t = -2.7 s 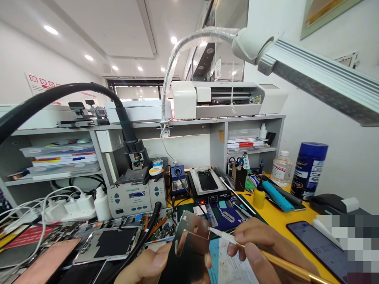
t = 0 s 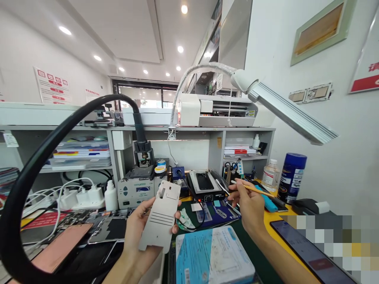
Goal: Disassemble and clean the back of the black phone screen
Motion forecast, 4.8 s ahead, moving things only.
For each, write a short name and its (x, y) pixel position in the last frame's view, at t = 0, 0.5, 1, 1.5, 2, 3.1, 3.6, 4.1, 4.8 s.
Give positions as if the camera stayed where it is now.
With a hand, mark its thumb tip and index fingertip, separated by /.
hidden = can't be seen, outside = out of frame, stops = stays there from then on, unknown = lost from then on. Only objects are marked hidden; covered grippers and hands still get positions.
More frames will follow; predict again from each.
metal phone screen backplate: (162, 216) (165, 216) (162, 215) (165, 218) (186, 227) (198, 234) (198, 235) (199, 235) (202, 234)
gold-handled craft knife: (251, 189) (248, 191) (241, 194) (237, 197) (224, 216) (233, 229) (233, 228) (232, 226) (233, 221)
left hand: (161, 198)/(173, 189) (163, 199)/(177, 192) (161, 199)/(177, 195) (159, 198)/(180, 195) (180, 208)/(195, 205) (193, 216)/(192, 226) (192, 216)/(192, 227) (192, 217)/(190, 230) (192, 217)/(194, 226)
right hand: (236, 179)/(235, 180) (232, 182)/(230, 182) (226, 186)/(225, 185) (221, 190)/(221, 188) (204, 211)/(199, 212) (206, 217)/(210, 234) (207, 216)/(212, 236) (206, 217)/(212, 234) (208, 214)/(212, 231)

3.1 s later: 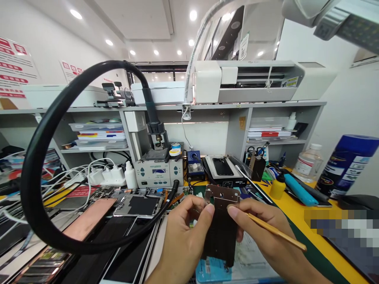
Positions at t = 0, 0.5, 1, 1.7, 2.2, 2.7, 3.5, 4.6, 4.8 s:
gold-handled craft knife: (268, 226) (267, 225) (266, 222) (268, 217) (272, 235) (259, 247) (254, 246) (247, 241) (246, 244)
left hand: (214, 204)/(212, 215) (213, 205)/(213, 217) (213, 205)/(210, 219) (214, 206)/(215, 215) (206, 202)/(205, 205) (211, 203)/(210, 213) (211, 203)/(211, 214) (208, 200)/(209, 211) (208, 201)/(208, 211)
right hand: (231, 207)/(234, 227) (231, 207)/(238, 229) (231, 207)/(237, 227) (232, 204)/(237, 223) (233, 211)/(237, 223) (235, 221)/(231, 220) (234, 221)/(231, 223) (230, 224)/(227, 225) (229, 225)/(225, 226)

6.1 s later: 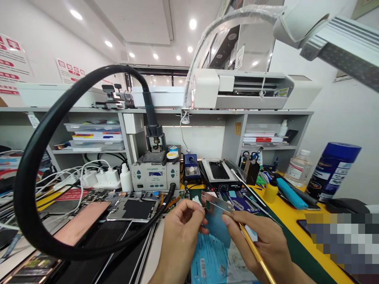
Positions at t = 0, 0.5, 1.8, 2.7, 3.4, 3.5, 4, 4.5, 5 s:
metal phone screen backplate: (218, 221) (220, 220) (219, 221) (218, 223) (261, 208) (260, 208) (256, 206) (236, 229) (230, 232)
gold-handled craft knife: (252, 246) (251, 246) (252, 247) (255, 248) (235, 210) (235, 212) (234, 217) (255, 215) (253, 229)
left hand: (205, 206)/(204, 215) (209, 209)/(210, 216) (209, 209)/(212, 213) (205, 206)/(200, 217) (207, 204)/(204, 197) (209, 205)/(205, 202) (209, 206)/(207, 210) (215, 215)/(217, 213) (217, 213)/(211, 230)
right hand: (229, 221)/(228, 224) (229, 220)/(225, 222) (229, 221)/(225, 223) (228, 226)/(224, 225) (242, 200)/(237, 204) (241, 201)/(237, 207) (240, 201)/(227, 212) (234, 196)/(236, 211) (232, 206)/(230, 217)

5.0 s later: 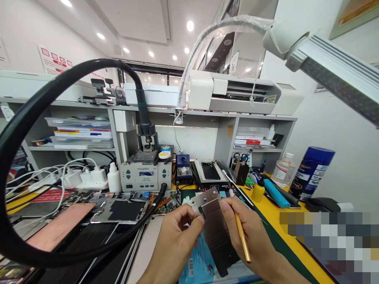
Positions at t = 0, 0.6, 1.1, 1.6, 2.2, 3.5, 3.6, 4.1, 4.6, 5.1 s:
metal phone screen backplate: (218, 231) (214, 236) (218, 234) (235, 227) (241, 234) (233, 231) (233, 231) (235, 233) (241, 232) (236, 226)
gold-handled craft knife: (240, 227) (240, 237) (244, 227) (243, 207) (236, 210) (235, 209) (235, 209) (236, 209) (233, 210) (228, 214)
left hand: (206, 213)/(200, 230) (203, 218)/(204, 227) (207, 216)/(204, 230) (207, 226)/(217, 221) (215, 218)/(216, 227) (210, 217)/(207, 228) (210, 217)/(207, 226) (211, 213)/(208, 228) (210, 213)/(208, 223) (209, 213)/(209, 218)
right hand: (221, 206)/(219, 216) (219, 211)/(215, 221) (220, 204)/(221, 222) (213, 201)/(223, 219) (212, 211)/(221, 230) (210, 209)/(222, 227) (210, 209)/(221, 227) (211, 209)/(221, 226) (210, 210)/(226, 229) (219, 214)/(223, 227)

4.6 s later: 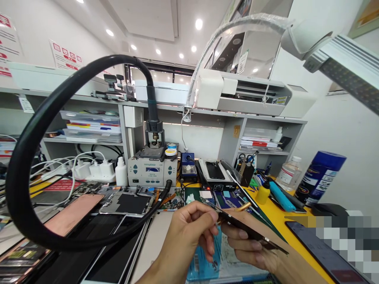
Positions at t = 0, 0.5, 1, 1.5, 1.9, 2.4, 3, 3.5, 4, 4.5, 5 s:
metal phone screen backplate: (249, 231) (244, 225) (243, 233) (220, 202) (217, 205) (217, 207) (217, 206) (218, 205) (218, 206) (219, 215) (216, 218)
gold-handled craft knife: (240, 209) (235, 212) (218, 247) (271, 209) (265, 207) (265, 210) (264, 211) (266, 212) (259, 201) (243, 235) (244, 235)
left hand: (218, 210)/(216, 220) (218, 211)/(217, 215) (215, 211)/(215, 221) (204, 199)/(201, 195) (202, 197)/(195, 185) (200, 195)/(194, 188) (204, 198)/(198, 192) (203, 198)/(199, 192) (206, 198)/(198, 191) (213, 205)/(205, 195) (214, 208)/(209, 198)
right hand: (216, 208)/(233, 228) (226, 213)/(230, 225) (218, 219)/(212, 253) (236, 195)/(230, 194) (232, 198)/(227, 201) (231, 199)/(228, 203) (230, 198)/(227, 203) (231, 198)/(229, 202) (234, 192)/(232, 186) (220, 220)/(217, 215) (222, 218)/(219, 216)

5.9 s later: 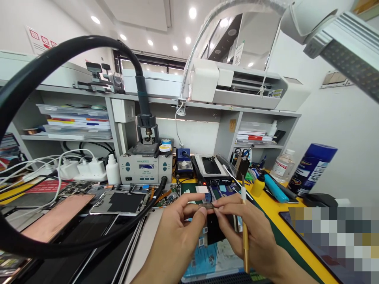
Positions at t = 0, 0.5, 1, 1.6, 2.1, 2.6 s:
metal phone screen backplate: (214, 226) (217, 232) (217, 235) (215, 234) (217, 231) (219, 231)
gold-handled craft knife: (245, 231) (246, 226) (250, 220) (245, 226) (246, 229) (247, 231)
left hand: (210, 204)/(207, 199) (207, 201)/(209, 200) (206, 198)/(213, 209) (210, 203)/(213, 208) (212, 207)/(216, 209) (213, 209)/(217, 212)

